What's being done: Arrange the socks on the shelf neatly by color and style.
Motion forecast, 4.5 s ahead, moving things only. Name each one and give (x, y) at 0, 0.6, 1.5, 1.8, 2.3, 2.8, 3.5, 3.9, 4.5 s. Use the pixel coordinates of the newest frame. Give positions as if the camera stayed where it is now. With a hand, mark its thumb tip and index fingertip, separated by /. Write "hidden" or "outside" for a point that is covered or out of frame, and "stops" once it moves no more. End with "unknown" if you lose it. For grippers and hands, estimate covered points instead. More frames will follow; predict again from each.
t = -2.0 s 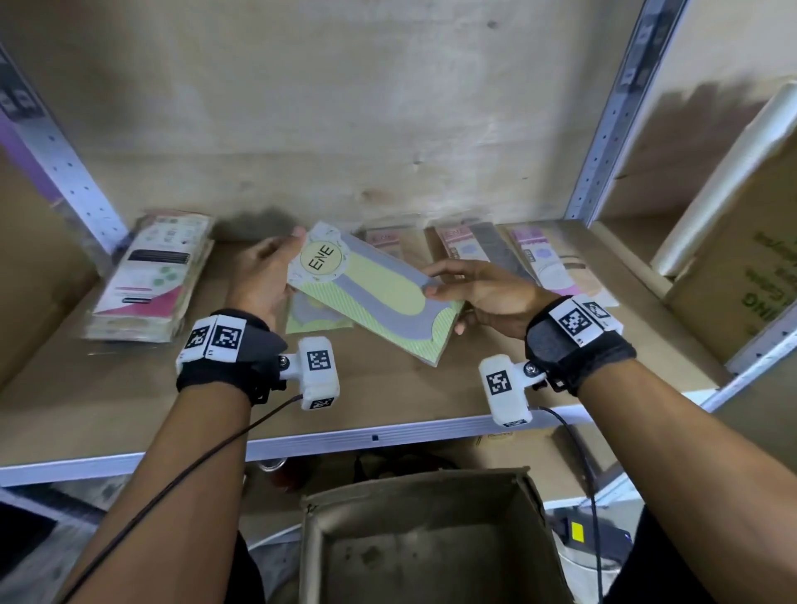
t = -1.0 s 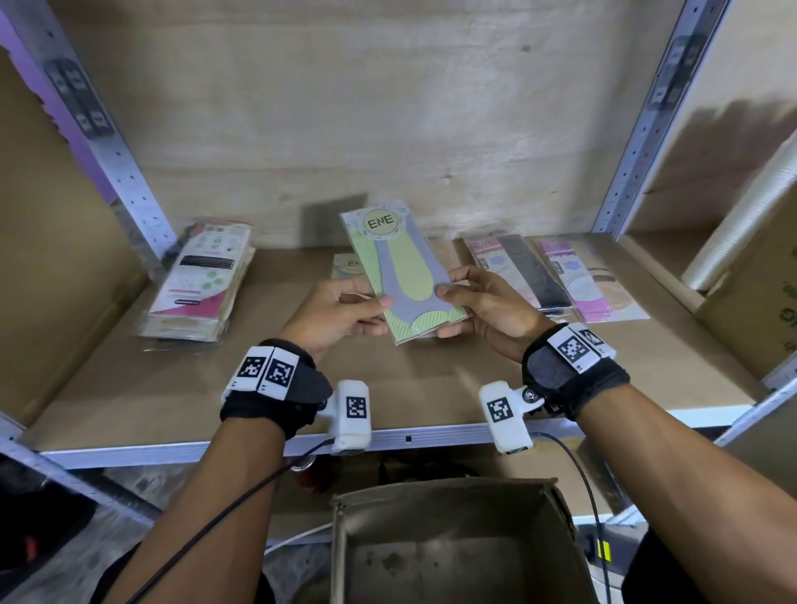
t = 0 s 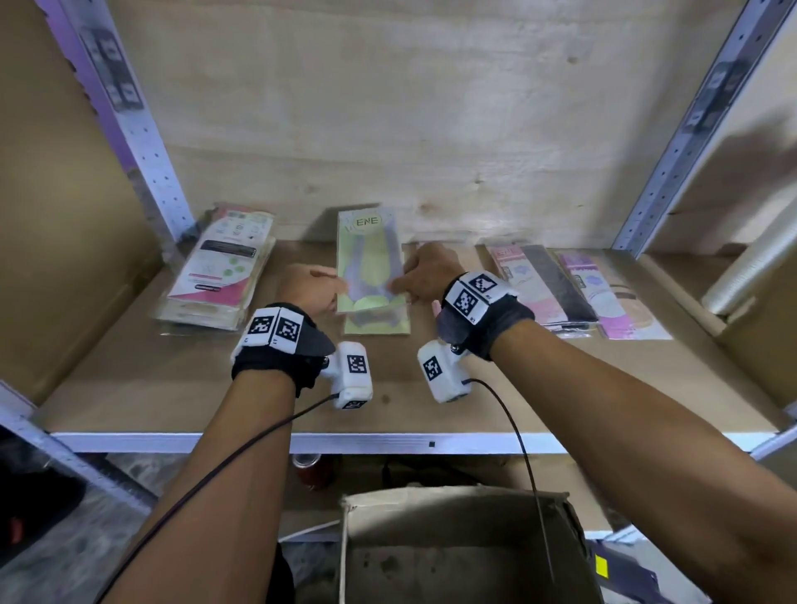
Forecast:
green pack of gray liner socks: (370, 262) (373, 289) (379, 277) stops
pink-label pack of beige stockings: (223, 257) (223, 257) (223, 257) (223, 257) (264, 270) (350, 234) (434, 294) (425, 336) (436, 371)
left hand: (345, 287)/(343, 280) (354, 318)/(351, 309) (205, 260)/(209, 260) (191, 258)/(195, 257) (210, 279)/(213, 258) (327, 245)/(320, 244) (413, 259)/(411, 265) (385, 242)/(378, 261) (379, 274)/(380, 293)
right hand: (388, 288)/(405, 290) (390, 320)/(408, 296) (274, 273)/(289, 283) (215, 298)/(226, 289) (294, 293)/(301, 287) (399, 191)/(392, 216) (459, 312)/(446, 302) (464, 348)/(447, 339) (487, 372)/(476, 358)

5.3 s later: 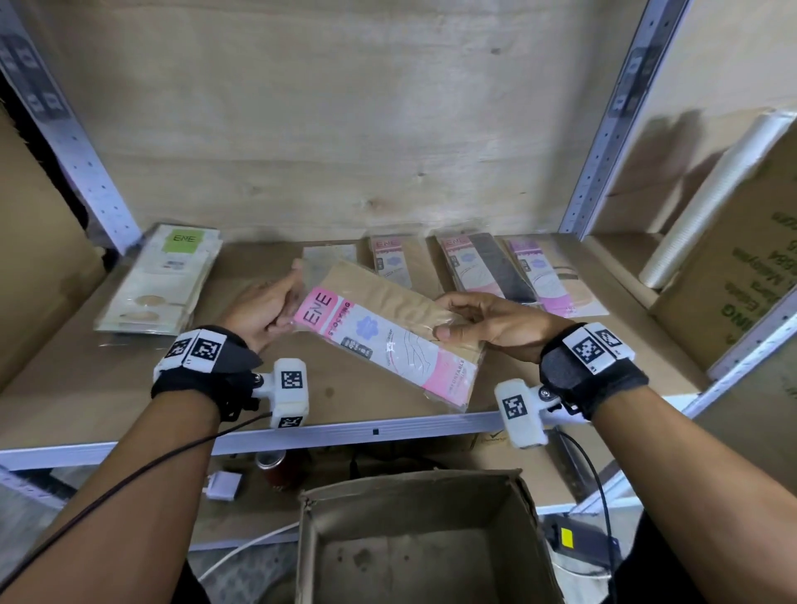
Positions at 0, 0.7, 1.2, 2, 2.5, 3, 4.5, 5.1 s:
pink-label pack of beige stockings: (389, 333) (401, 260) (408, 256) (410, 273) (398, 263) stops
green pack of beige liner socks: (162, 280) (162, 280) (162, 280) (162, 280) (162, 280) (162, 280) (348, 271) (403, 311)
left hand: (304, 257)/(314, 301) (397, 311)/(394, 298) (399, 297)/(390, 284) (409, 298)/(389, 294) (283, 258)/(279, 276) (126, 272)/(137, 285) (306, 236)/(315, 238) (357, 243)/(355, 253)
right hand: (439, 336)/(426, 324) (424, 299)/(423, 275) (434, 292)/(446, 265) (439, 295)/(447, 275) (376, 277)/(373, 275) (207, 272)/(223, 280) (381, 261)/(388, 239) (448, 316)/(436, 296)

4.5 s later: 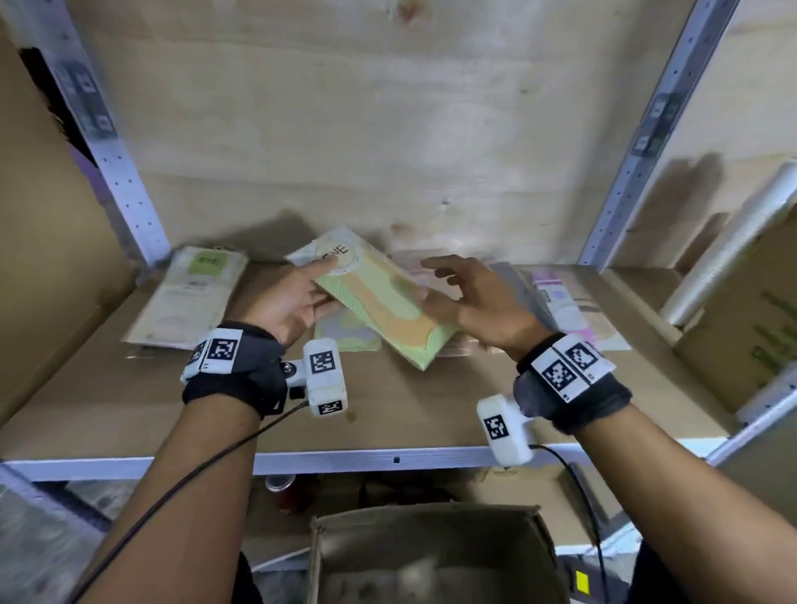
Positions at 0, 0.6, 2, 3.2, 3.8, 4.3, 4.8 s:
green pack of beige liner socks: (377, 296) (429, 338) (343, 279) (331, 307) (329, 318) stops
green pack of pink liner socks: (188, 296) (188, 296) (188, 296) (188, 296) (188, 296) (191, 295) (216, 291)
left hand: (338, 261)/(345, 262) (385, 268)/(381, 278) (334, 310)/(323, 295) (333, 333)/(321, 324) (221, 291)/(222, 293) (185, 314)/(171, 310) (213, 318)/(191, 318)
right hand: (412, 288)/(418, 267) (473, 345)/(461, 324) (373, 299)/(380, 294) (360, 334)/(375, 314) (291, 303)/(295, 305) (218, 315)/(222, 315) (248, 325)/(254, 324)

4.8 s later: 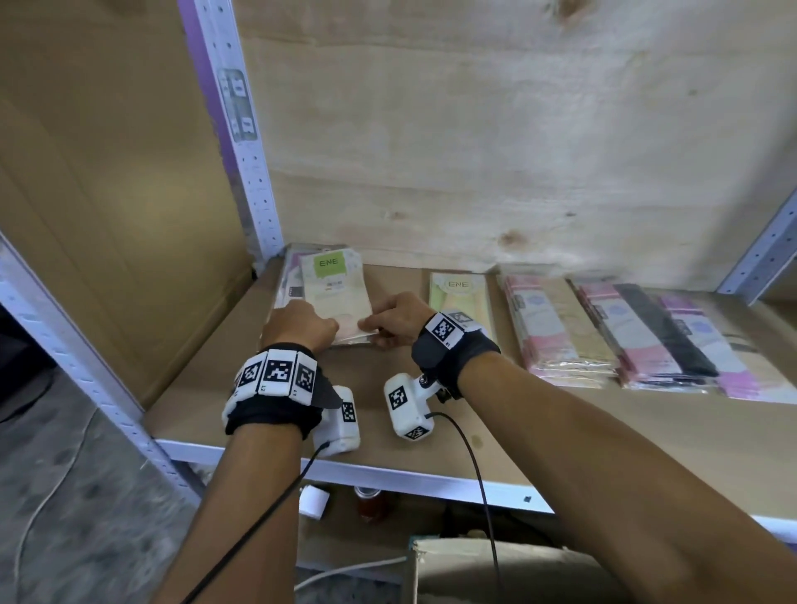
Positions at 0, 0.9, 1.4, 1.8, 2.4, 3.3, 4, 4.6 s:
green pack of pink liner socks: (336, 293) (403, 270) (476, 290) (518, 323) (528, 357) (481, 292) (464, 315) (462, 317)
left hand: (333, 320)/(309, 317) (377, 222)/(370, 265) (426, 278)/(434, 265) (454, 283)/(465, 286) (455, 281)/(455, 293) (456, 315)/(443, 311) (428, 339)/(429, 327) (427, 342)/(429, 326)
right hand: (366, 329)/(368, 329) (447, 289)/(446, 285) (506, 294)/(511, 281) (543, 332)/(534, 328) (574, 364)/(555, 351) (500, 322)/(510, 315) (475, 342)/(492, 317) (478, 334)/(484, 319)

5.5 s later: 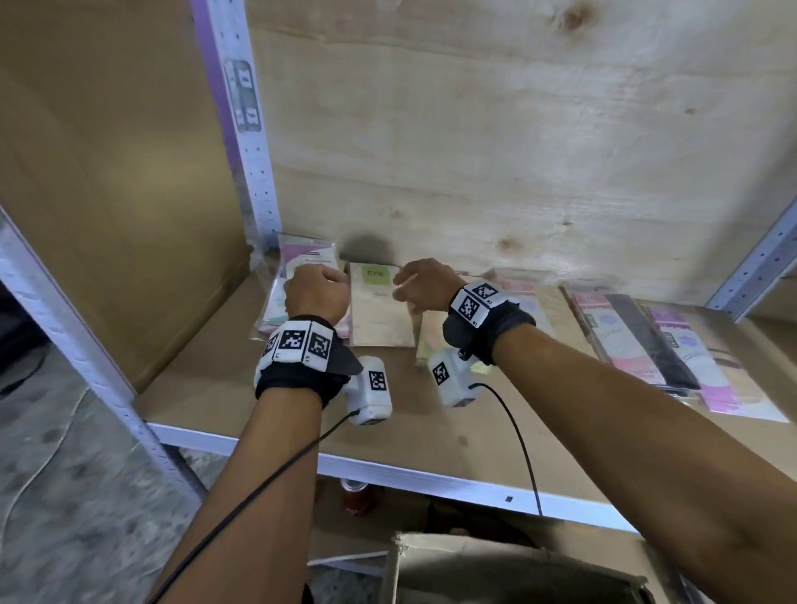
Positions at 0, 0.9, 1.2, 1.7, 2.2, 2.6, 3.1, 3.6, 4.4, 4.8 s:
green pack of white liner socks: (380, 304) (373, 291) (385, 277) (471, 321) (523, 364) (540, 358) (548, 336) (505, 299) (478, 316) (477, 321)
left hand: (340, 287)/(351, 283) (318, 292)/(324, 292) (347, 225)/(357, 252) (416, 265)/(419, 264) (443, 280)/(438, 285) (452, 266)/(464, 286) (490, 330)/(482, 321) (452, 326)/(452, 307) (435, 346)/(432, 332) (436, 344)/(432, 333)
right hand: (395, 295)/(395, 288) (374, 292)/(394, 277) (387, 283)/(386, 268) (480, 328)/(483, 292) (540, 363)/(530, 353) (544, 359)/(538, 353) (534, 346)/(531, 335) (494, 320)/(503, 312) (470, 333)/(491, 311) (468, 337)/(488, 312)

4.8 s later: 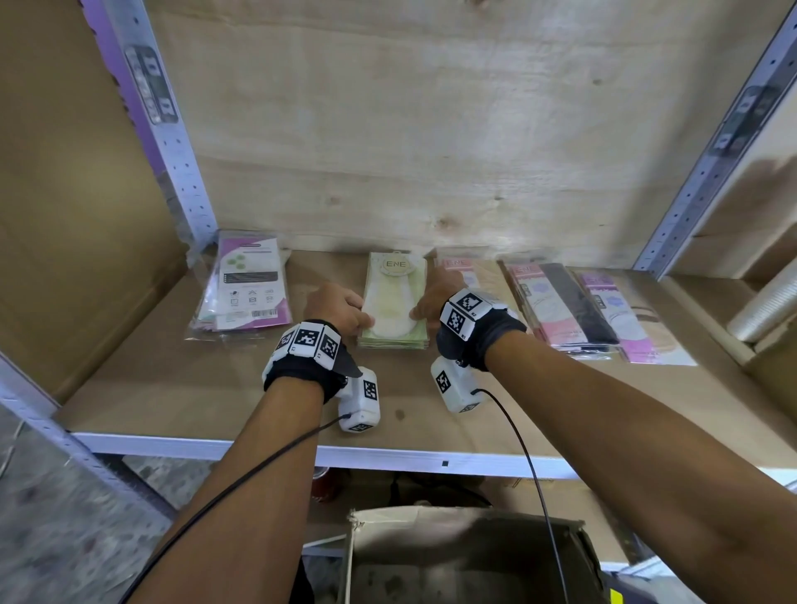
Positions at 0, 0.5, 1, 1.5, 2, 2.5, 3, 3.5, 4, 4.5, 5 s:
green pack of white liner socks: (395, 296) (373, 302) stops
purple-label pack of beige stockings: (252, 280) (252, 280) (252, 280) (254, 280) (275, 234) (379, 292) (418, 332) (425, 336) (429, 340) (448, 335) (592, 273)
left hand: (376, 325)/(371, 316) (351, 293)/(347, 290) (251, 278)/(260, 280) (196, 290)/(207, 295) (264, 207)/(285, 243) (373, 271)/(375, 261) (357, 253)/(356, 262) (348, 255)/(354, 275) (347, 256)/(351, 288) (376, 249)/(383, 276) (586, 277)/(574, 275)
right hand: (409, 316)/(428, 290) (414, 303)/(419, 289) (310, 297)/(310, 299) (278, 313)/(286, 314) (346, 270)/(338, 261) (424, 297)/(429, 283) (460, 340)/(451, 319) (473, 348)/(458, 325) (480, 347)/(463, 327) (503, 345)/(488, 328) (634, 293)/(629, 287)

